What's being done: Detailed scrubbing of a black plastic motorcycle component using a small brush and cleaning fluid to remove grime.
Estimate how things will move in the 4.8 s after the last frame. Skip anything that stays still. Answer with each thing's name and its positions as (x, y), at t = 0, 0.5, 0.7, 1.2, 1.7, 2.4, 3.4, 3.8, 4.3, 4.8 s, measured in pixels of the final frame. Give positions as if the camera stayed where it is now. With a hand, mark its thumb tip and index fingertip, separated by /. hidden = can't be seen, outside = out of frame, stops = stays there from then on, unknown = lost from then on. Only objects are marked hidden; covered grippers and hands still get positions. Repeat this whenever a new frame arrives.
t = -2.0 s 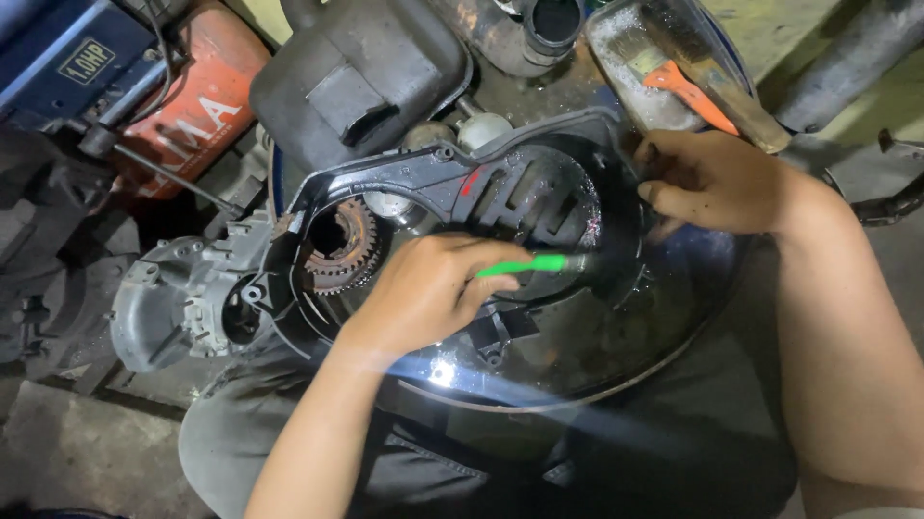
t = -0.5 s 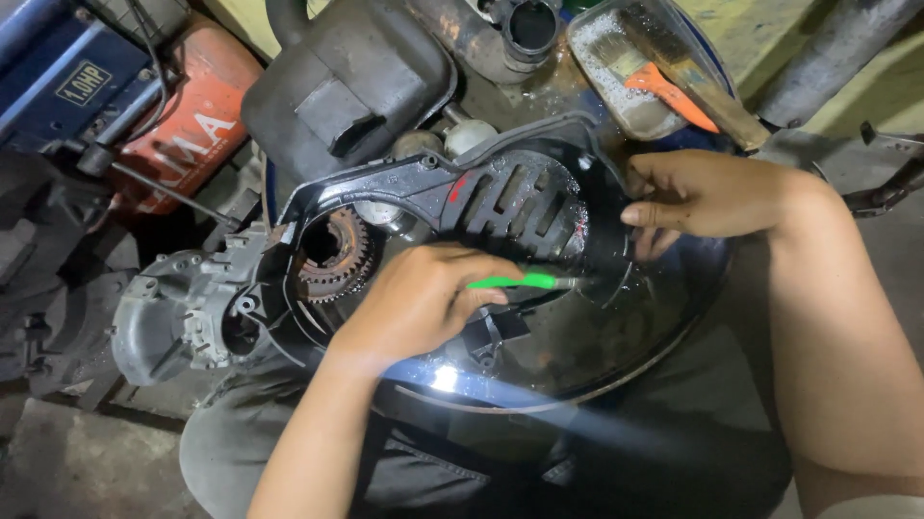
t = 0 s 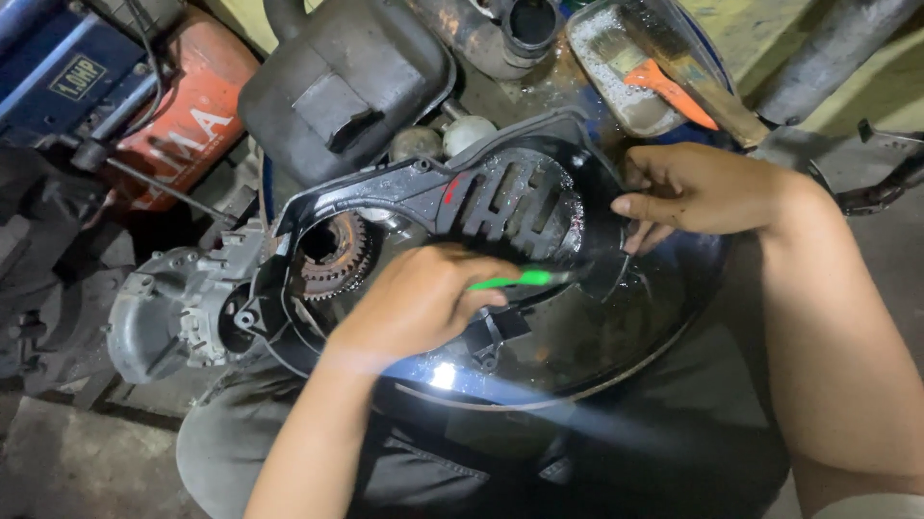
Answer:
green-handled brush: (528, 278) (521, 277) (519, 277) (518, 208) (537, 237) (499, 275) (515, 267) (511, 272) (575, 129) (631, 90)
left hand: (494, 304)/(511, 275) (497, 301)/(498, 273) (493, 304)/(498, 278) (497, 241)/(503, 203) (525, 274)/(527, 235) (480, 300)/(486, 273) (499, 288)/(495, 262) (493, 289)/(492, 267) (549, 144)/(541, 119) (672, 77)/(659, 70)
right hand: (626, 211)/(644, 209) (619, 206)/(633, 205) (619, 202)/(635, 205) (616, 190)/(636, 208) (615, 195)/(638, 207) (610, 193)/(632, 207) (609, 194)/(626, 209) (609, 192)/(632, 208) (616, 189)/(625, 202) (615, 189)/(613, 202)

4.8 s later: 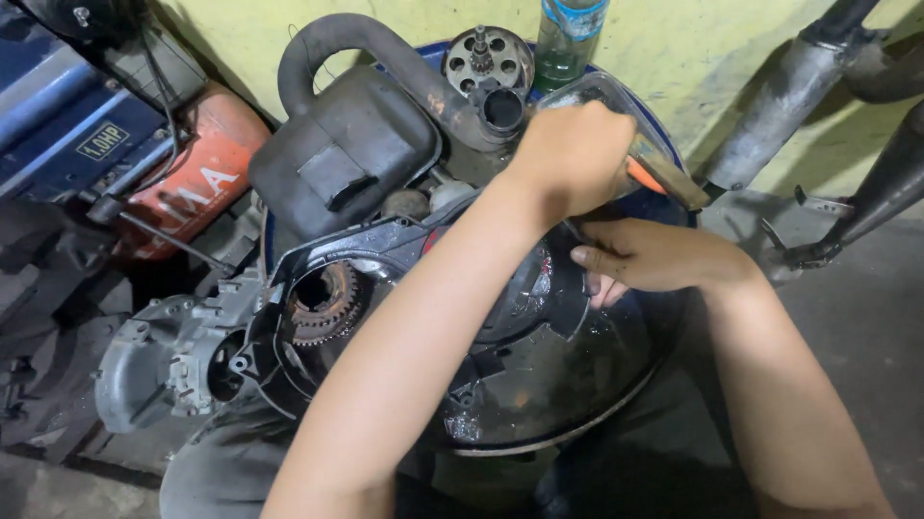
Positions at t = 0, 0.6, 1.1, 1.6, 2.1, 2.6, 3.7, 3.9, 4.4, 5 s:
green-handled brush: (573, 175) (609, 153) (480, 211) (497, 271) (495, 290) (505, 310) (480, 297) (503, 317) (457, 265) (487, 272)
left hand: (615, 161)/(605, 155) (603, 157)/(586, 165) (460, 222)/(459, 205) (481, 305)/(479, 270) (483, 326)/(490, 291) (481, 337)/(494, 310) (461, 306)/(471, 292) (482, 329)/(494, 313) (451, 289)/(455, 271) (476, 311)/(474, 278)
right hand: (577, 249)/(578, 261) (574, 250)/(581, 275) (579, 257)/(591, 262) (583, 250)/(584, 248) (573, 239)/(576, 254) (572, 240)/(576, 253) (574, 241)/(553, 206) (573, 239)/(550, 214) stops

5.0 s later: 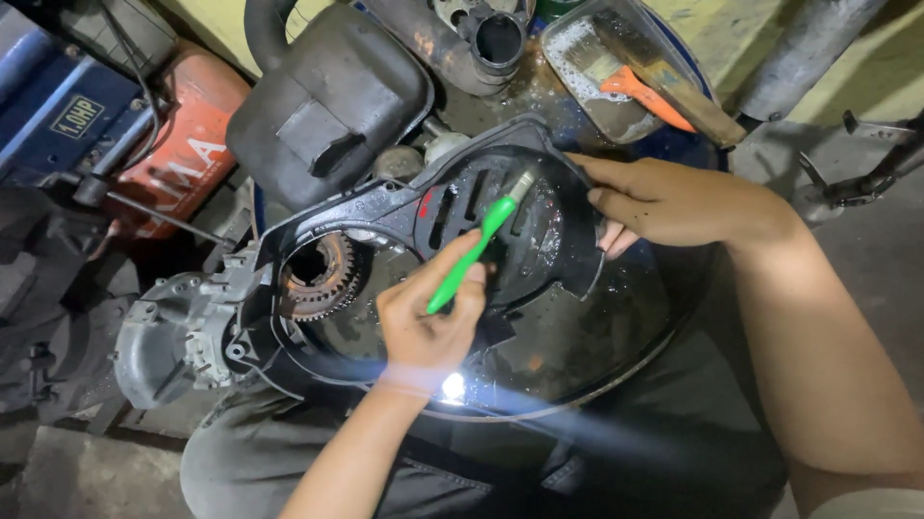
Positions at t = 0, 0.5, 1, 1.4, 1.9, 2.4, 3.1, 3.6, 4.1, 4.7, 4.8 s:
green-handled brush: (488, 231) (505, 243) (488, 253) (481, 251) (487, 276) (518, 269) (468, 241) (456, 231) (534, 254) (530, 278) (510, 279)
left hand: (477, 275)/(473, 239) (485, 284)/(494, 244) (467, 278)/(480, 250) (465, 267)/(473, 244) (460, 308)/(471, 271) (507, 302)/(510, 259) (476, 279)/(479, 249) (458, 266)/(458, 237) (522, 295)/(541, 267) (517, 301)/(531, 284) (501, 292)/(512, 270)
right hand: (599, 195)/(552, 158) (601, 198)/(556, 160) (598, 202)/(559, 163) (595, 199)/(560, 165) (591, 194)/(573, 203) (591, 191)/(560, 178) (591, 190)/(605, 220) (596, 187)/(615, 223) stops

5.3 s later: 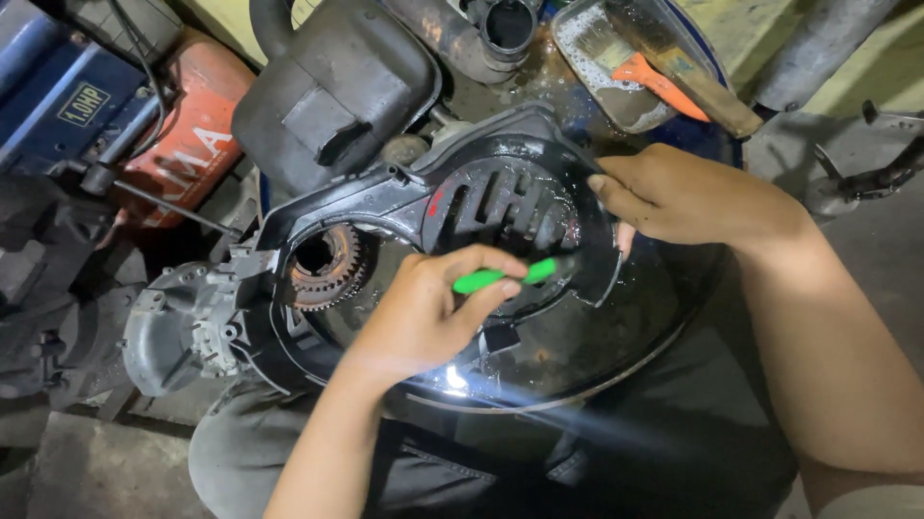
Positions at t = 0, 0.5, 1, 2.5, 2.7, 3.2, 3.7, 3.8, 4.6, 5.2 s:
green-handled brush: (521, 274) (508, 278) (492, 271) (406, 289) (440, 299) (431, 313) (443, 287) (444, 286) (501, 274) (508, 255)
left hand: (508, 293)/(517, 280) (494, 304)/(504, 273) (483, 273)/(483, 260) (401, 278)/(388, 263) (432, 307)/(426, 287) (431, 359)/(429, 334) (454, 323)/(448, 301) (453, 323)/(449, 304) (511, 308)/(501, 284) (505, 272)/(488, 251)
right hand: (602, 188)/(618, 216) (605, 189)/(618, 215) (606, 184)/(603, 198) (598, 184)/(591, 196) (595, 185)/(563, 142) (604, 187)/(578, 126) (538, 128)/(532, 105) (549, 112)/(541, 111) (580, 134)/(574, 129) (583, 135)/(581, 129)

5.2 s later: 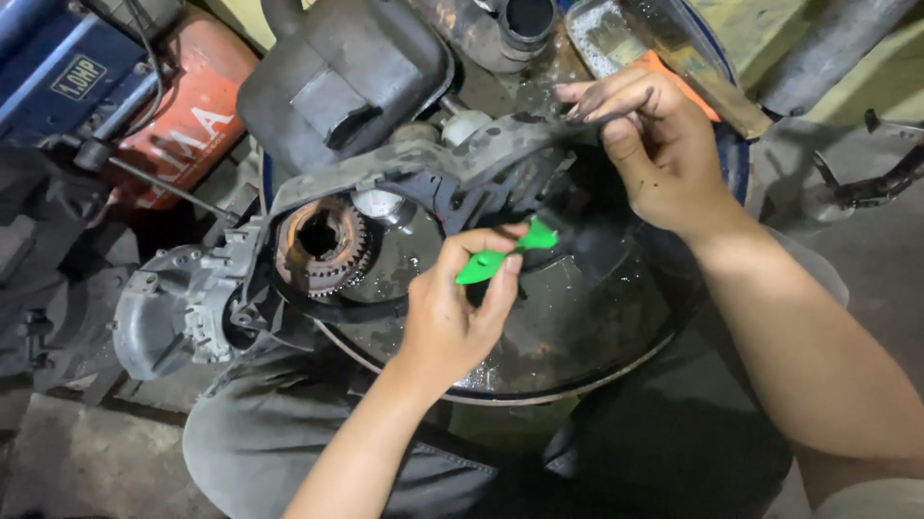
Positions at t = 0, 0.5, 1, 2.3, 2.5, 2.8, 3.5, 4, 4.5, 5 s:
green-handled brush: (521, 247) (498, 252) (499, 286) (384, 236) (381, 226) (436, 227) (447, 231) (485, 238) (506, 215) (495, 227)
black plastic cover with slotted vent: (452, 225) (455, 223) (463, 233) (491, 255) stops
left hand: (518, 263)/(501, 242) (488, 268)/(484, 248) (493, 305)/(482, 285) (386, 276)/(380, 246) (390, 265)/(376, 225) (441, 263)/(437, 228) (453, 276)/(456, 242) (480, 279)/(481, 254) (495, 257)/(493, 230) (486, 260)/(484, 237)
right hand: (602, 129)/(599, 123) (603, 132)/(601, 124) (614, 118)/(608, 116) (638, 119)/(636, 135) (637, 118)/(636, 134) (644, 115)/(648, 135) (640, 114)/(642, 135) (635, 116)/(638, 134) stops

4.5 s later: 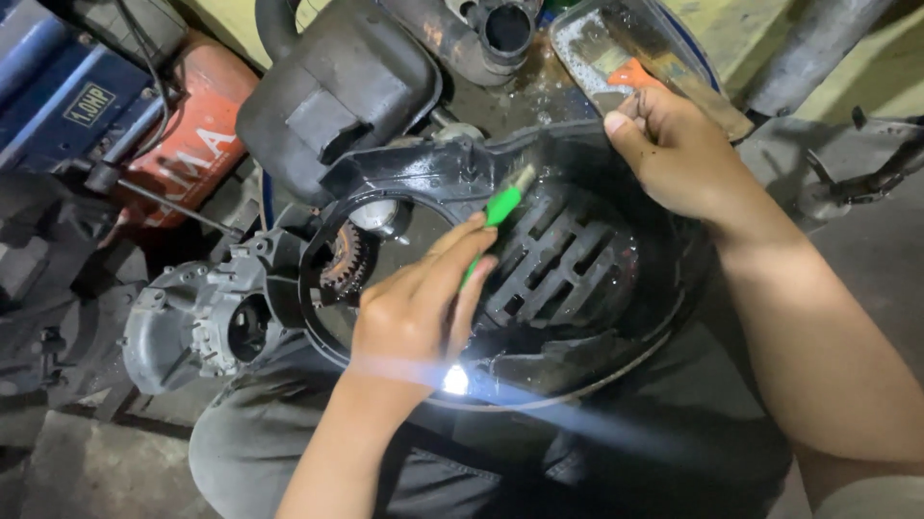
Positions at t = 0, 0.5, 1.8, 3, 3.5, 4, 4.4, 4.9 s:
green-handled brush: (492, 223) (481, 235) (518, 313) (430, 292) (419, 301) (390, 305) (395, 302) (430, 300)
black plastic cover with slotted vent: (479, 259) (480, 261) (480, 244) (472, 226) stops
left hand: (483, 265)/(480, 239) (474, 268)/(471, 246) (487, 340)/(499, 317) (425, 302)/(396, 287) (411, 302)/(383, 296) (383, 305)/(344, 299) (388, 301)/(353, 291) (425, 318)/(387, 306)
right hand: (617, 126)/(622, 140) (618, 127)/(624, 142) (633, 119)/(639, 125) (640, 115)/(648, 110) (640, 118)/(649, 112) (638, 120)/(647, 115) (634, 123)/(645, 119) (629, 124)/(638, 119)

